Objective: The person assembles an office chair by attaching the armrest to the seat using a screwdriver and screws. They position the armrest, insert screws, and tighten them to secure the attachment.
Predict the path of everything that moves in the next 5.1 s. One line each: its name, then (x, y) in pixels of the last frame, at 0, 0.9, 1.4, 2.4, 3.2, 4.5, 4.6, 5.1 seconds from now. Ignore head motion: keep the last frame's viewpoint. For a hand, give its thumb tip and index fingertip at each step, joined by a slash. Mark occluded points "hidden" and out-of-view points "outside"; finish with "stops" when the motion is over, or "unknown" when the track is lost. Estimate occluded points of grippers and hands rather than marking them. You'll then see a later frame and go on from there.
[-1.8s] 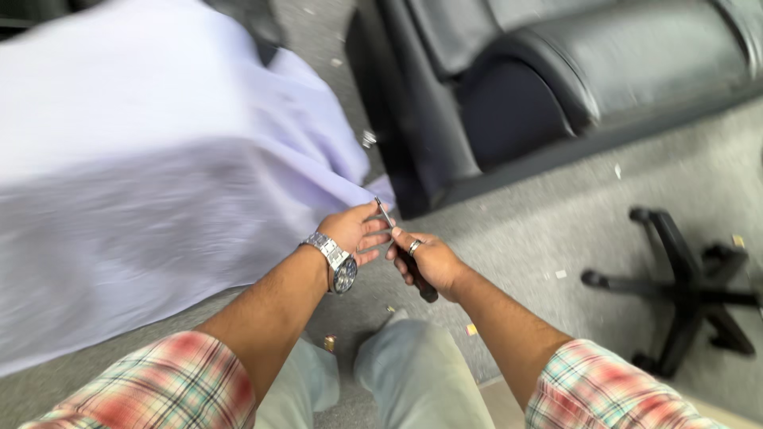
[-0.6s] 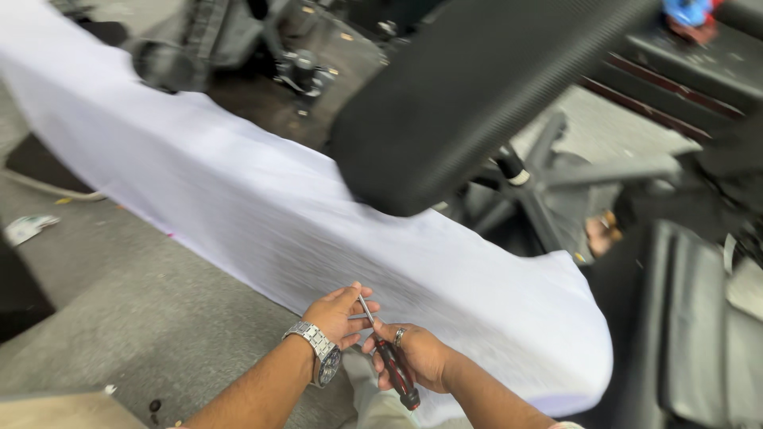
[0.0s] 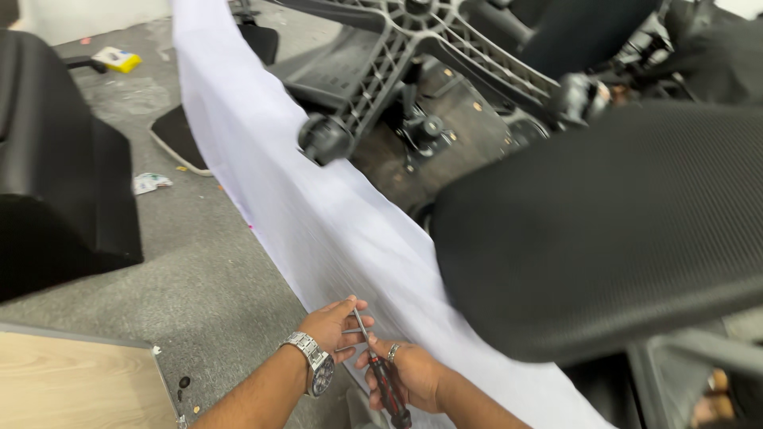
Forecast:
screwdriver with dark red and black handle: (380, 371) (293, 255) (231, 212) (176, 40) outside outside outside outside
left hand: (351, 299)/(365, 307) (254, 204)/(279, 220) (156, 160)/(195, 175) (85, 63)/(82, 65) outside outside outside outside
right hand: (373, 335)/(362, 366) (284, 246)/(277, 243) (213, 186)/(218, 194) (171, 51)/(200, 51) outside outside outside outside

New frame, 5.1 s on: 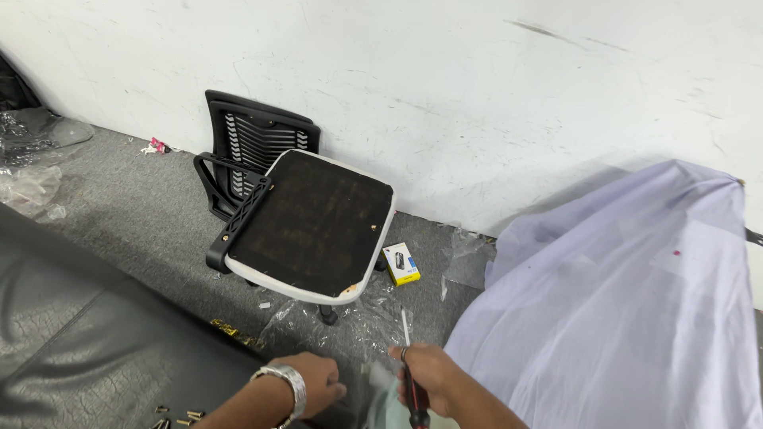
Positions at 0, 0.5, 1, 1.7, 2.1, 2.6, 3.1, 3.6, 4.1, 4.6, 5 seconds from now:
screwdriver with dark red and black handle: (411, 375) (407, 276) (400, 219) (360, 199) (332, 181) (326, 170) (325, 161) (310, 149) (301, 129) (321, 149) (312, 191)
left hand: (343, 388)/(327, 386) (359, 230)/(362, 254) (351, 174)/(361, 185) (311, 160)/(326, 176) (277, 142)/(294, 164) (269, 131)/(287, 155) (285, 118)/(304, 140) (279, 106)/(295, 131) (277, 90)/(289, 114) (299, 99)/(309, 121) (289, 150)/(295, 169)
right hand: (393, 350)/(401, 361) (395, 252)/(390, 263) (385, 213)/(391, 226) (348, 190)/(348, 204) (325, 165)/(322, 181) (322, 149)/(319, 165) (325, 140)/(318, 155) (314, 129)/(306, 141) (306, 111)/(300, 120) (322, 136)/(327, 139) (310, 183)/(319, 182)

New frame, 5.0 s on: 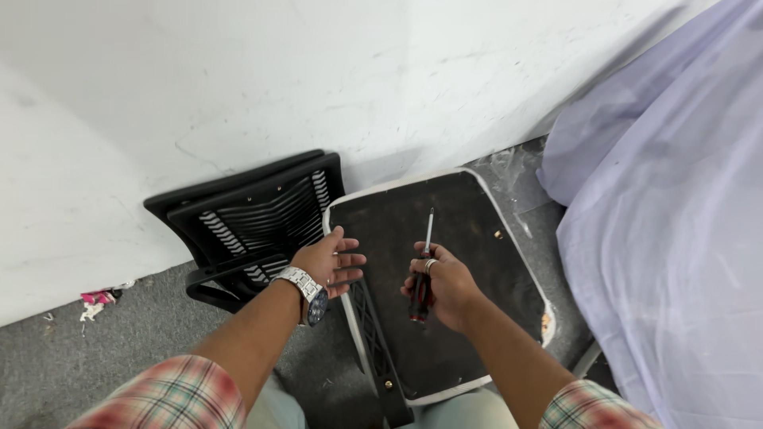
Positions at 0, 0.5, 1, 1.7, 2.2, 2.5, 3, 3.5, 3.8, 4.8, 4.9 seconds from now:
screwdriver with dark red and black handle: (423, 269) (397, 294) (417, 339) (428, 387) (430, 406) (425, 413) (412, 411) (409, 414) (409, 410) stops
left hand: (338, 230)/(358, 246) (356, 269)/(367, 275) (366, 311)/(370, 313) (386, 348)/(357, 324) (397, 343)/(391, 341) (400, 342)/(385, 339) (399, 344)/(386, 340) (400, 342)/(376, 333) stops
right hand: (417, 263)/(414, 248) (391, 289)/(406, 263) (409, 338)/(412, 315) (430, 407)/(430, 379) (442, 414)/(444, 401) (435, 420)/(435, 407) (421, 413)/(430, 398) (405, 412)/(425, 405) (412, 424)/(406, 402) (406, 413)/(418, 393) (403, 405)/(423, 393)

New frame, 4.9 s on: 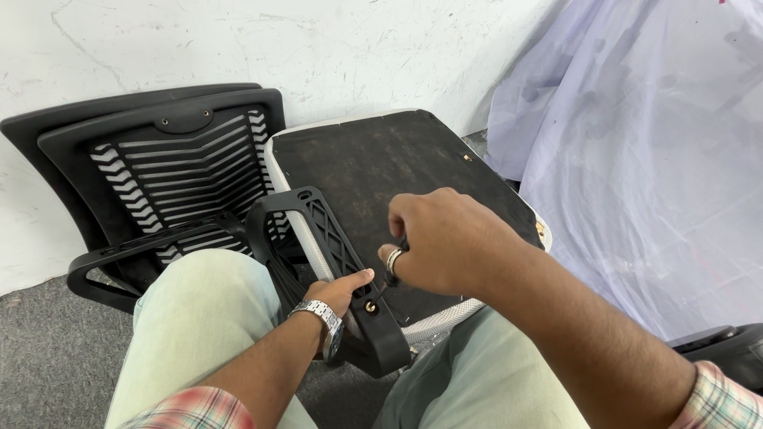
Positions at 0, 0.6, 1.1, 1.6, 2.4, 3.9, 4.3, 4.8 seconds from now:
left hand: (370, 272)/(345, 289) (370, 271)/(343, 288) (373, 269)/(349, 287) (373, 272)/(359, 288) (371, 270)/(361, 290) (369, 273)/(357, 294) (371, 274)/(352, 295) (370, 271)/(365, 292)
right hand: (387, 257)/(411, 244) (391, 258)/(401, 236) (402, 272)/(387, 256) (372, 276)/(369, 242) (405, 275)/(394, 266) (397, 280)/(391, 269) (394, 284)/(388, 270) (381, 267)/(405, 258)

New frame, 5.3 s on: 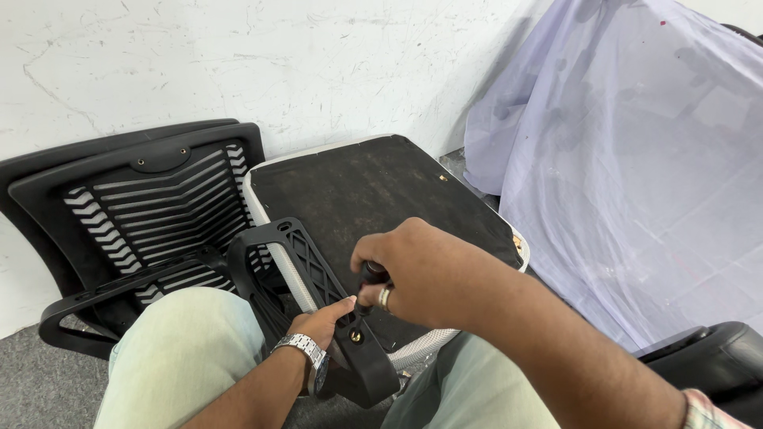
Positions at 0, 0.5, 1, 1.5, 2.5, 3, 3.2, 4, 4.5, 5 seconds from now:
right hand: (367, 307)/(373, 284) (385, 302)/(370, 300) (364, 298)/(355, 284) (353, 293)/(382, 280) (392, 296)/(359, 264) (351, 296)/(383, 273) (328, 287)/(351, 249) (358, 295)/(367, 254) (365, 282)/(403, 266) (369, 291)/(393, 270)

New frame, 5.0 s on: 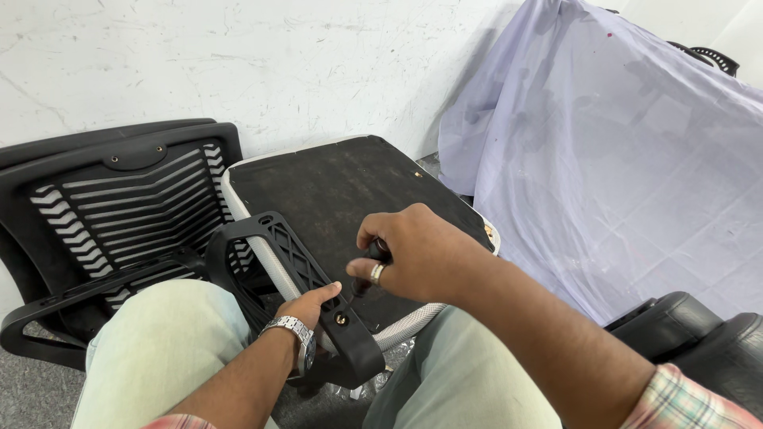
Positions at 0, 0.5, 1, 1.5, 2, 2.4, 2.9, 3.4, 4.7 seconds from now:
screwdriver with dark red and black handle: (368, 263) (363, 263) (362, 262) (360, 261) (356, 262) (355, 256) (360, 260) (359, 265) (356, 258)
right hand: (355, 273)/(376, 255) (364, 284)/(357, 268) (344, 282)/(350, 253) (340, 265)/(363, 260) (357, 283)/(348, 262) (342, 267)/(373, 254) (343, 283)/(366, 257) (351, 296)/(348, 268) (352, 287)/(352, 263)

